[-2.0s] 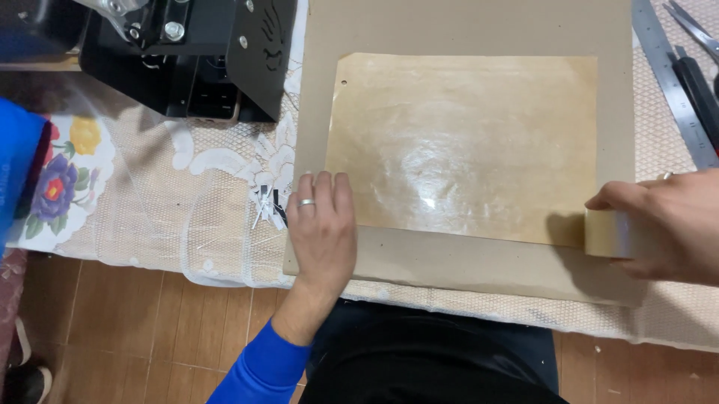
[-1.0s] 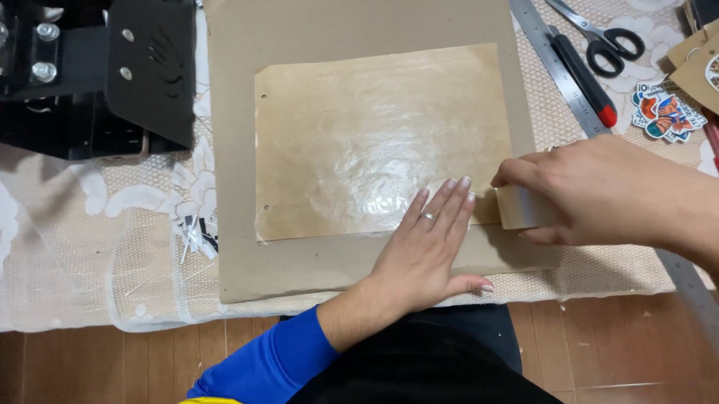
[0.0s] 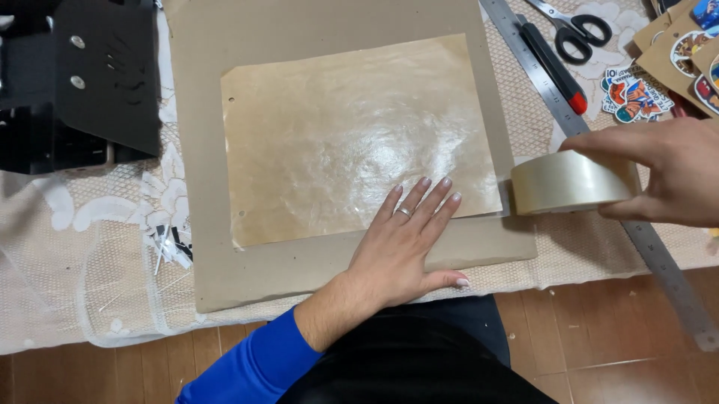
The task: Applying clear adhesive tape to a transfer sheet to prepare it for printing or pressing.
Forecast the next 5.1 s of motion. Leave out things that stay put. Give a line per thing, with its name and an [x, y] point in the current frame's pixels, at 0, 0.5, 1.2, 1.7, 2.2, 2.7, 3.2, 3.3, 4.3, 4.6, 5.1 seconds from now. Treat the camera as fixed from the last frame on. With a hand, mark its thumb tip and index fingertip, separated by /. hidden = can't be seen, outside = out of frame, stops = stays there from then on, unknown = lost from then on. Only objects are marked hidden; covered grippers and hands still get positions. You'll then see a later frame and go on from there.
black and red utility knife: [553, 66] [553, 66] [553, 66] [553, 66] [606, 7] [511, 245] [506, 231] [506, 224] [509, 221] [532, 273] [605, 119]
left hand: [467, 283]/[457, 195] [487, 275]/[495, 203] [470, 282]/[466, 200] [489, 284]/[503, 206] [491, 284]/[502, 212] [488, 290]/[503, 213] [486, 289]/[501, 215] stops
right hand: [608, 210]/[567, 144] [583, 223]/[547, 158] [592, 213]/[560, 156] [574, 55]/[588, 54] [603, 50]/[623, 48] [528, 275]/[529, 255] [517, 275]/[518, 243] [513, 273]/[518, 240] [516, 272]/[524, 240] [543, 312]/[547, 281] [597, 238]/[585, 132]

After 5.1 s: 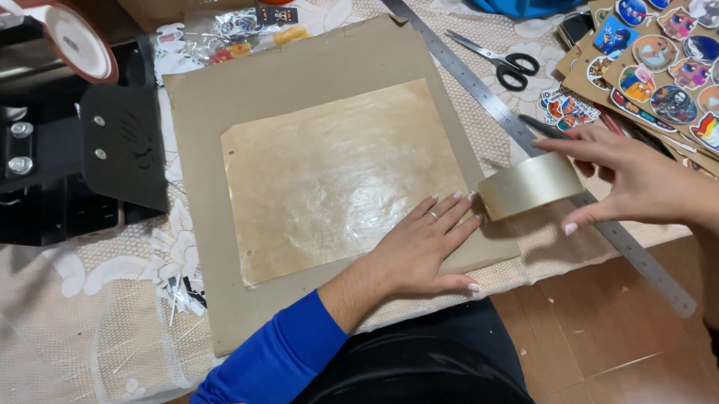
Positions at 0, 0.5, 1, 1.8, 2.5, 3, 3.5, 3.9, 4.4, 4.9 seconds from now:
roll of clear packing tape: [530, 186] [587, 159] [445, 124] [417, 182] [401, 192] [450, 192] [547, 170] [551, 162] [535, 161] [533, 160]
black and red utility knife: [547, 130] [628, 99] [491, 77] [468, 108] [435, 127] [491, 127] [599, 94] [598, 92] [577, 97] [573, 98]
left hand: [476, 288]/[480, 218] [484, 275]/[483, 213] [368, 262]/[328, 205] [358, 190]/[354, 166] [343, 182]/[349, 183] [205, 189]/[212, 189] [115, 232]/[119, 236] [174, 240]/[174, 240] [197, 249]/[188, 245] [197, 244]/[188, 240]
right hand: [566, 228]/[535, 143] [616, 193]/[615, 129] [479, 153]/[480, 95] [450, 212]/[453, 152] [420, 190]/[419, 163] [489, 201]/[475, 157] [554, 165]/[580, 129] [568, 157]/[570, 128] [555, 164]/[551, 129] [550, 168]/[549, 130]

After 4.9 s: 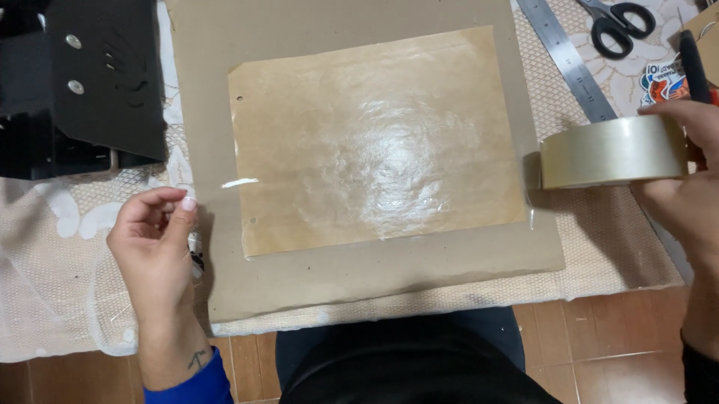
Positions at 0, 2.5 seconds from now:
left hand: [192, 199]/[182, 193] [213, 200]/[166, 169]
right hand: [627, 161]/[644, 112] [629, 187]/[635, 129]

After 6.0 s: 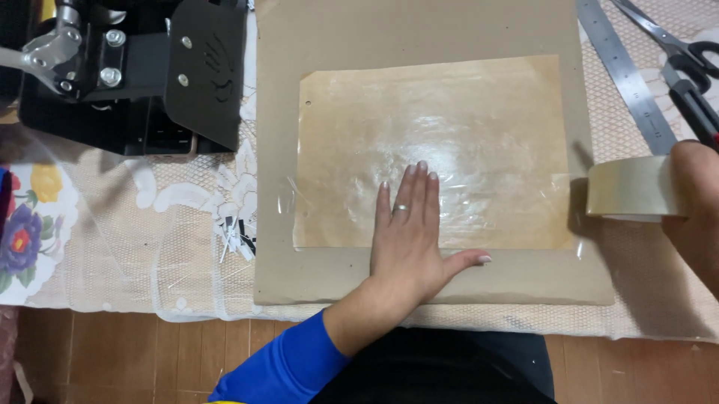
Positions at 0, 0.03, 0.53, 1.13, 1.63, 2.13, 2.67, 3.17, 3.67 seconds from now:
roll of clear packing tape: [636, 189] [636, 188] [634, 187] [654, 184] [664, 184] [671, 187] stops
black and red utility knife: [694, 110] [696, 111] [691, 119] outside outside [668, 155] [586, 199] [601, 273] outside
left hand: [489, 256]/[430, 173] [495, 256]/[437, 171] [590, 277]/[542, 175] [590, 277]/[568, 190] [589, 279]/[572, 190] [583, 281]/[569, 190] [578, 270]/[565, 193] [578, 275]/[565, 193] [584, 280]/[566, 191]
right hand: [665, 194]/[688, 187] [670, 193]/[683, 182] [698, 181]/[693, 182] [700, 204]/[715, 132] [699, 190]/[718, 135] unknown

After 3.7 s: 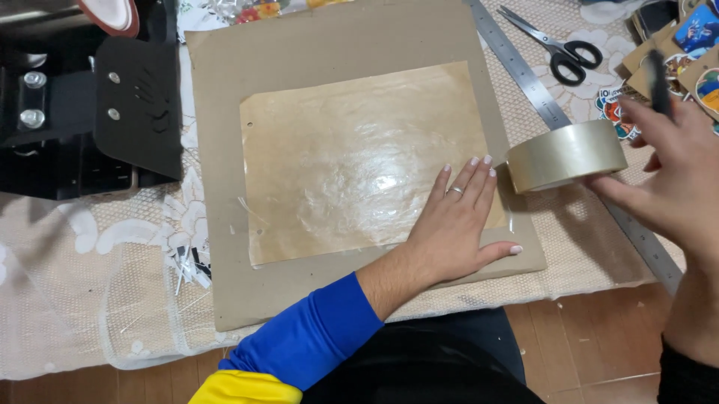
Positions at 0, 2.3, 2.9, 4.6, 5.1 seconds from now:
roll of clear packing tape: [566, 157] [581, 109] [581, 104] hidden hidden
black and red utility knife: [658, 85] hidden [647, 46] hidden hidden
left hand: [520, 247]/[493, 173] [376, 243]/[394, 191] [405, 232]/[427, 186] [287, 273]/[236, 211] [277, 252]/[236, 210]
right hand: [589, 177]/[624, 103] [572, 136]/[595, 86] [594, 101]/[605, 76] unknown

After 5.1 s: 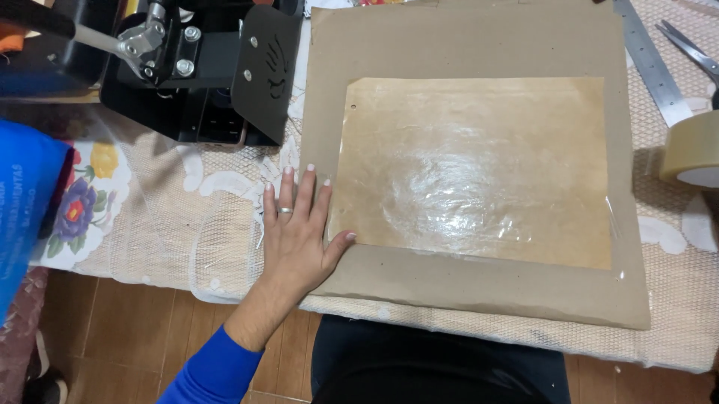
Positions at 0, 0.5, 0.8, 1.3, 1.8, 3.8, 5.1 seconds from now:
left hand: [359, 235]/[327, 186] [423, 245]/[433, 208] [562, 261]/[589, 233] [567, 263]/[569, 194] [574, 190]/[585, 193] [332, 165]/[327, 162] [328, 166]/[306, 151]

